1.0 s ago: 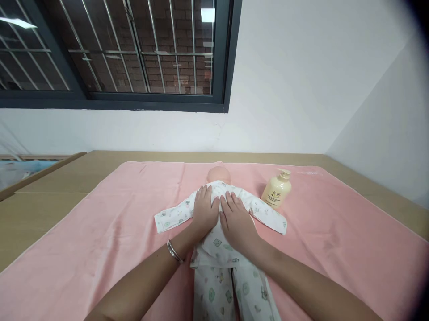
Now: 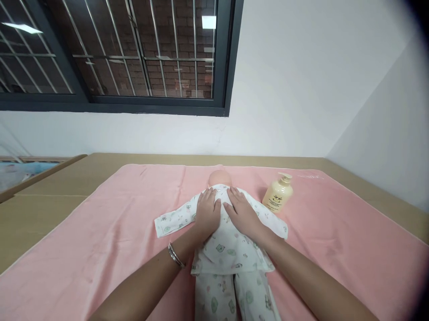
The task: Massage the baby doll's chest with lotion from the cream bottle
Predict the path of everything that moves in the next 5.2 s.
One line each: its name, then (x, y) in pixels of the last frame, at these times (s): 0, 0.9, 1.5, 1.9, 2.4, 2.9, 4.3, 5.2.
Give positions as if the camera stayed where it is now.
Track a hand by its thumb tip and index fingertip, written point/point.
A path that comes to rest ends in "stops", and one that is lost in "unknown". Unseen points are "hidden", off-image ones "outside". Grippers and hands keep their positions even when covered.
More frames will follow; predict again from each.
left hand: (218, 199)/(217, 190) (222, 207)/(222, 194) (218, 201)/(219, 192) (222, 207)/(220, 196) (215, 205)/(216, 193) (215, 205)/(215, 193) (213, 226)/(208, 210) (212, 229)/(208, 213)
right hand: (224, 203)/(227, 190) (227, 200)/(227, 188) (229, 215)/(223, 200) (229, 204)/(228, 191) (229, 212)/(221, 198) (226, 213)/(220, 198) (245, 233)/(248, 213) (246, 234)/(247, 216)

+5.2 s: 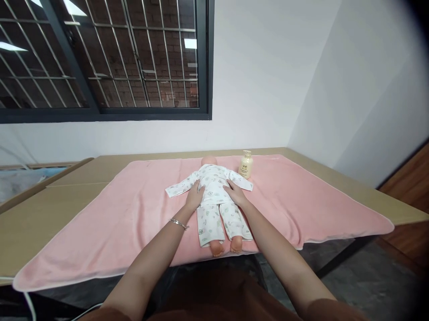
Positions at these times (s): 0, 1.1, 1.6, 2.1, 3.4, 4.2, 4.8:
left hand: (204, 186)/(201, 179) (203, 186)/(200, 195) (201, 186)/(197, 194) (202, 185)/(199, 193) (204, 193)/(198, 196) (201, 186)/(197, 193) (210, 193)/(208, 195)
right hand: (224, 186)/(226, 179) (228, 184)/(231, 189) (231, 183)/(235, 188) (230, 183)/(235, 188) (226, 186)/(229, 191) (227, 185)/(232, 189) (222, 191)/(224, 190)

